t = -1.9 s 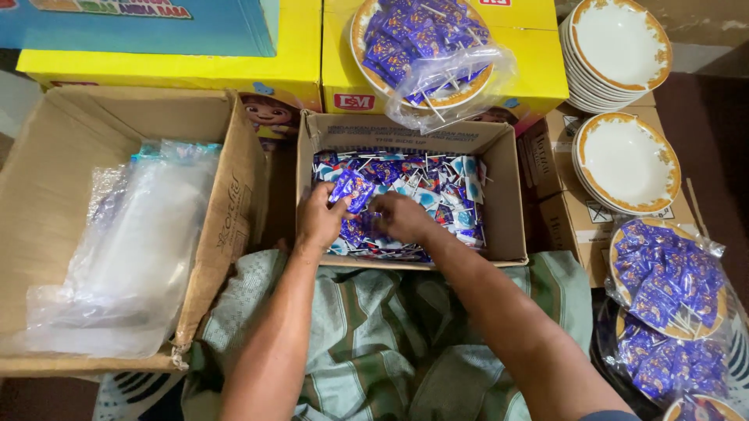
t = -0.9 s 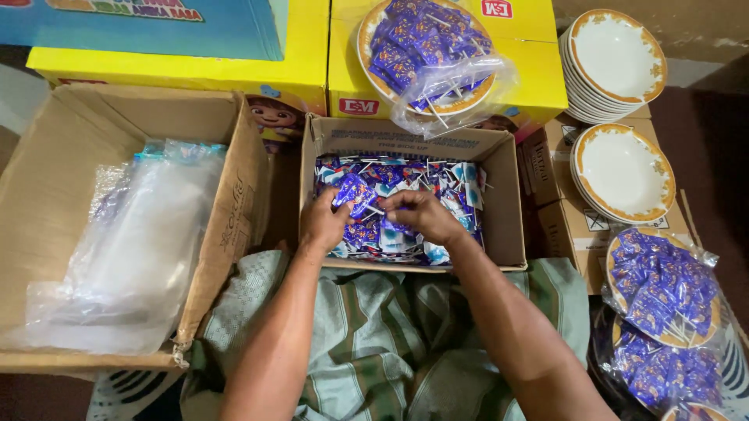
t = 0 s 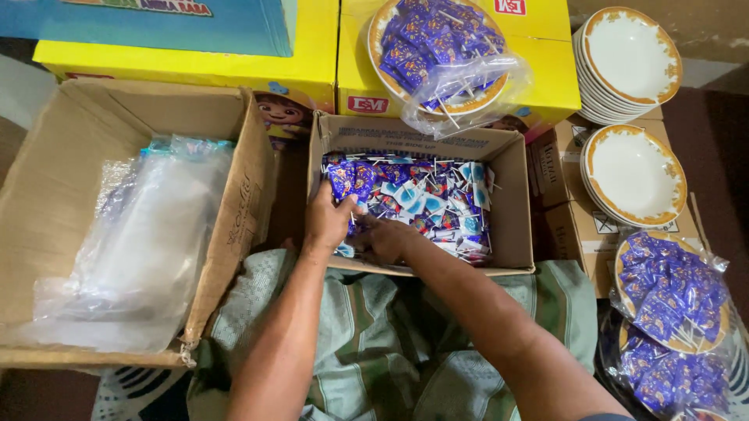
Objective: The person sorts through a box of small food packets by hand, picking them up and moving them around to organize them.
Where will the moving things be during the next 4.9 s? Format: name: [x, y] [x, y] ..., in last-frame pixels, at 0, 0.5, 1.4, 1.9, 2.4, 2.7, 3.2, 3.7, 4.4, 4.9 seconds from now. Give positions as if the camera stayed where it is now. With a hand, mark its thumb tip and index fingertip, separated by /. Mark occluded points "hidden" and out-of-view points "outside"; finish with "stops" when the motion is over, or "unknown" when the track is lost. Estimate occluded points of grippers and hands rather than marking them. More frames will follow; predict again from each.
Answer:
bunch of purple lollipop packets: [350, 180] [351, 184] [354, 183] [357, 185] [357, 181] [359, 180] [360, 184] [368, 186] [372, 206] [372, 209]
left hand: [351, 193]/[344, 187] [358, 200]/[351, 194] [366, 201]/[356, 192] [365, 203]/[356, 194] [366, 199]/[356, 192] [366, 197]/[357, 191] [367, 207]/[353, 201] [378, 221]/[373, 199] [368, 205]/[365, 175] [367, 207]/[362, 192]
right hand: [361, 257]/[364, 246] [410, 189]/[403, 180] [385, 184]/[379, 188] [381, 233]/[379, 229] [416, 180]/[417, 180] [371, 195]/[377, 200] [362, 198]/[370, 206] [372, 198]/[369, 205] [389, 217]/[386, 223] [395, 227]/[391, 232]

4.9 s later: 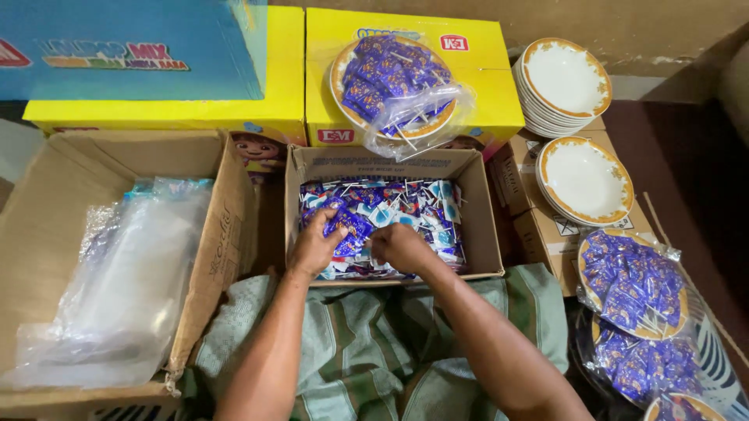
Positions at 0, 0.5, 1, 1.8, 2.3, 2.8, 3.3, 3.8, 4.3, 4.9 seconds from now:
bunch of purple lollipop packets: [349, 230] [422, 192] [415, 113] hidden hidden hidden hidden hidden hidden hidden
clear plastic bag: [412, 113] [412, 113] [413, 94] [416, 97] [407, 105] [407, 106] [407, 108] [408, 109] [408, 104] [396, 102]
left hand: [344, 230]/[339, 216] [366, 177]/[356, 170] [392, 110]/[380, 108] [394, 127]/[386, 112] [383, 143]/[380, 120] [369, 140]/[363, 124] [359, 145]/[359, 135] [366, 152]/[362, 138] [379, 136]/[373, 131] [359, 132]/[348, 127]
right hand: [370, 246]/[368, 251] [446, 211]/[441, 221] [426, 125]/[426, 143] [413, 141]/[412, 116] [392, 125]/[386, 90] [409, 142]/[409, 135] [435, 137]/[426, 118] [429, 149]/[416, 134] [454, 106]/[458, 100] [439, 121]/[441, 118]

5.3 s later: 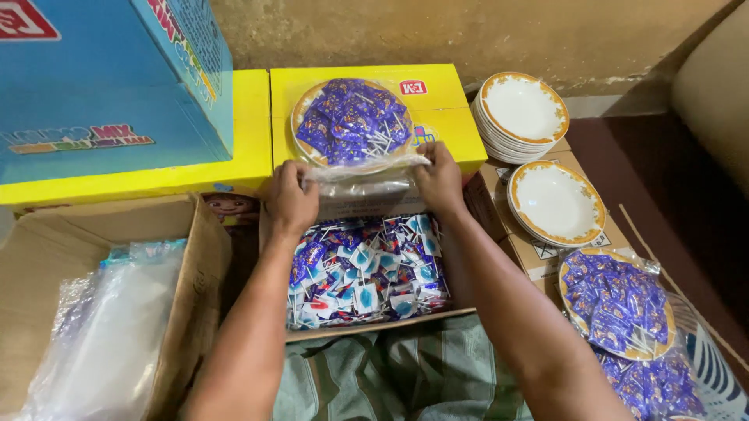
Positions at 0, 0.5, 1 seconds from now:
left hand: [310, 180]/[307, 174] [322, 193]/[317, 188] [306, 199]/[315, 175]
right hand: [412, 169]/[415, 153] [395, 173]/[405, 170] [417, 174]/[419, 169]

